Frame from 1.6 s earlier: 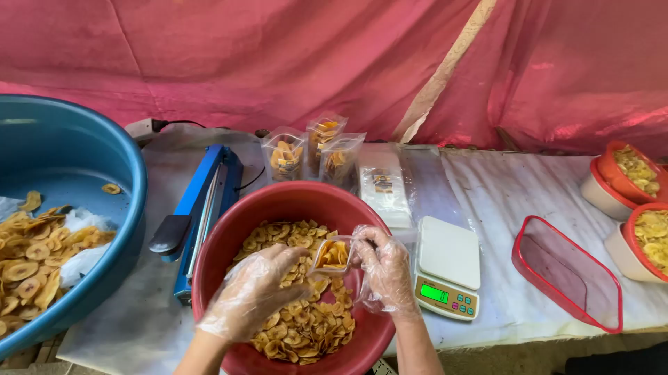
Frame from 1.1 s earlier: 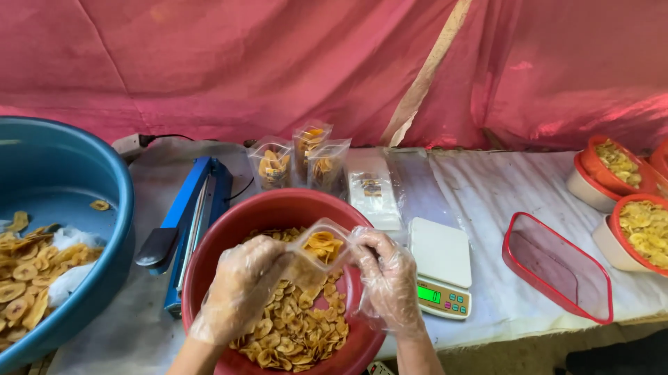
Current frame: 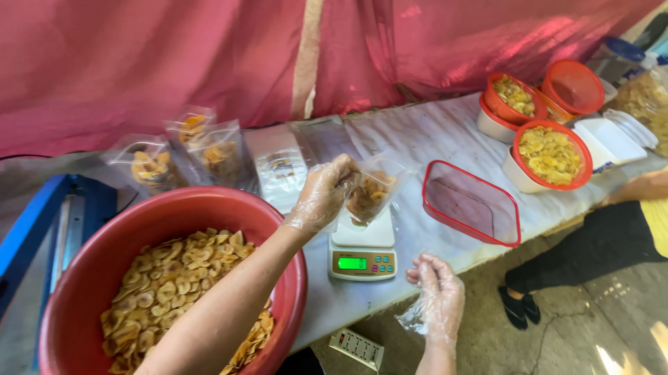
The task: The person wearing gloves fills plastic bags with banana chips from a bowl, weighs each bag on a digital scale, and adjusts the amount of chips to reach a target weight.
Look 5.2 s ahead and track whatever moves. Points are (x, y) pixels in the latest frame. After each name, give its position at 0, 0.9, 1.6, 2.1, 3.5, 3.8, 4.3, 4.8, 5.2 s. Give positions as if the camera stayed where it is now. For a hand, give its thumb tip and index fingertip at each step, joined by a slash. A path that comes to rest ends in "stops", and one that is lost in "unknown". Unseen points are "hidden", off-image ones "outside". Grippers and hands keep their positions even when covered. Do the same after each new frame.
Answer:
pinch of banana chips: hidden hidden hidden hidden (249, 266) (307, 236) (411, 166) hidden hidden
left hand: (359, 179)/(353, 176) (365, 187)/(358, 176) (382, 359)/(384, 350) (192, 339)/(187, 341) (122, 336)/(121, 337) (130, 336)/(127, 332) (140, 331)/(136, 329) (135, 331)/(132, 328) (131, 334)/(127, 331)
right hand: (423, 263)/(421, 256) (409, 283)/(406, 273) (417, 279)/(449, 250) (232, 282)/(228, 257) (250, 268)/(246, 253) (309, 243)/(307, 229) (414, 174)/(418, 161) (405, 178)/(405, 162) (213, 307)/(204, 284)

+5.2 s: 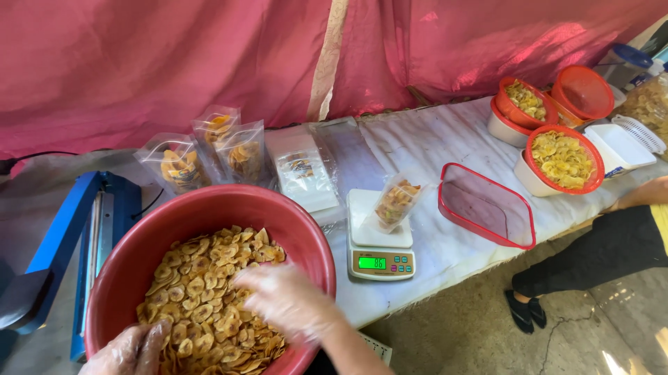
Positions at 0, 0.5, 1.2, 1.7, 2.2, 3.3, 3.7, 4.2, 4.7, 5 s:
pinch of banana chips: hidden hidden hidden hidden hidden (339, 228) (431, 174) (435, 170) (446, 170) (443, 172)
right hand: (245, 304)/(236, 281) (230, 340)/(238, 343) (405, 201)/(409, 179) (428, 179)/(429, 164) (237, 363)/(209, 316) (346, 235)/(346, 213) (432, 177)/(436, 158) (431, 180)/(437, 160) (442, 180)/(449, 161) (441, 181)/(446, 162)

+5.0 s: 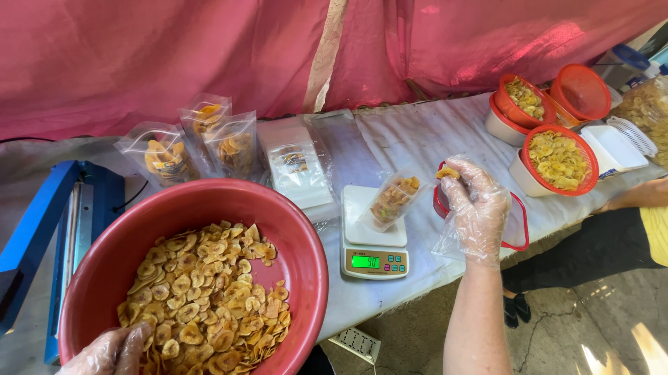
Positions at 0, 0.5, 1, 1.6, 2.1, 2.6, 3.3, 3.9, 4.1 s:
clear pouch of banana chips: (395, 200) (395, 200) (395, 200) (395, 200) (395, 200) (395, 200) (395, 200) (394, 220) (340, 195)
pinch of banana chips: (448, 173) (442, 172) (429, 171) hidden hidden hidden hidden hidden hidden
left hand: (140, 328)/(136, 325) (139, 330)/(134, 325) (139, 331)/(132, 327) (138, 329)/(131, 326) (139, 331)/(135, 325) (150, 326)/(145, 323) (388, 221)/(394, 189) (397, 217)/(393, 205) (342, 203)/(335, 187)
right hand: (445, 182)/(451, 163) (439, 183)/(445, 165) (434, 179)/(434, 162) (447, 192)/(449, 175) (442, 225)/(446, 210) (234, 369)/(215, 317) (433, 220)/(446, 200) (417, 216)/(416, 211) (373, 195)/(371, 187)

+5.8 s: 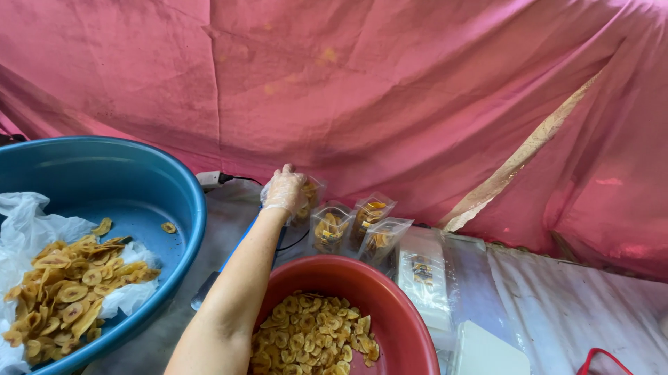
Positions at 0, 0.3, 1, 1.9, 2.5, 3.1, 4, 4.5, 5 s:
empty clear labeled pouch: (423, 276) (423, 276) (422, 271) (393, 340) (326, 329) (313, 338) (315, 337) (309, 336) (308, 335)
left hand: (299, 197)/(306, 183) (295, 195)/(306, 178) (432, 301)/(440, 295) (369, 363)/(376, 352) outside outside outside outside outside

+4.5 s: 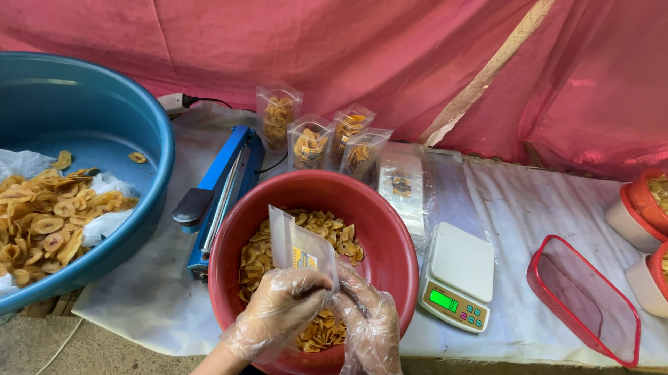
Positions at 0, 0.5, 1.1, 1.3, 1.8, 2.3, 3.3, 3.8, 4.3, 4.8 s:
empty clear labeled pouch: (302, 251) (300, 250) (303, 250) (303, 250) (299, 251) (294, 252) (323, 244) (341, 242) (359, 250) (319, 249)
left hand: (325, 293)/(330, 287) (326, 296)/(332, 289) (325, 292)/(331, 288) (326, 291)/(331, 289) (325, 292)/(331, 288) (326, 295)/(329, 288) (313, 297)/(311, 287) (309, 322)/(322, 283) (332, 295)/(338, 277) (320, 301)/(315, 295)
right hand: (333, 300)/(337, 265) (333, 301)/(334, 269) (331, 301)/(333, 267) (331, 301)/(333, 267) (332, 301)/(333, 267) (332, 303)/(334, 267) (325, 287)/(324, 281) (339, 285)/(336, 277) (343, 275)/(341, 268) (334, 283)/(331, 285)

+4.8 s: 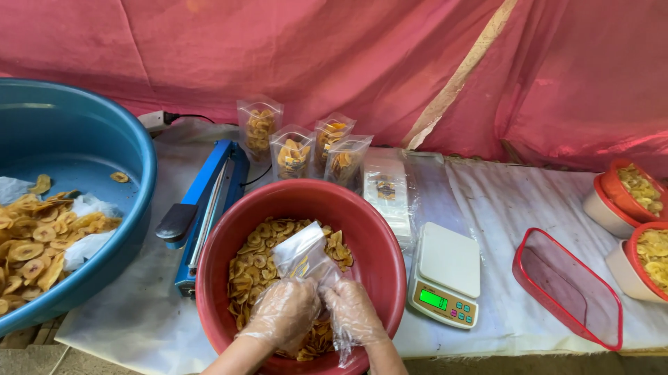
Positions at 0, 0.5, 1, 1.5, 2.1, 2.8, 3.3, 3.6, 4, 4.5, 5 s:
empty clear labeled pouch: (306, 257) (306, 260) (303, 254) (304, 257) (304, 253) (308, 244) (309, 253) (307, 249) (312, 254) (323, 262) (332, 265)
left hand: (310, 309)/(304, 304) (299, 327)/(313, 286) (306, 316)/(311, 296) (314, 299)/(310, 295) (312, 315)/(311, 298) (315, 297)/(310, 290) (306, 310)/(309, 298) (317, 281)/(308, 288) (316, 296)/(313, 284) (323, 301)/(318, 293) (276, 258)/(281, 255)
right hand: (323, 291)/(320, 293) (325, 290)/(320, 280) (326, 286)/(324, 290) (328, 293)/(322, 291) (326, 285)/(324, 288) (327, 291)/(325, 286) (330, 282)/(327, 284) (332, 278)/(336, 274) (336, 284)/(323, 269) (364, 280)/(336, 267) (378, 285)/(363, 276)

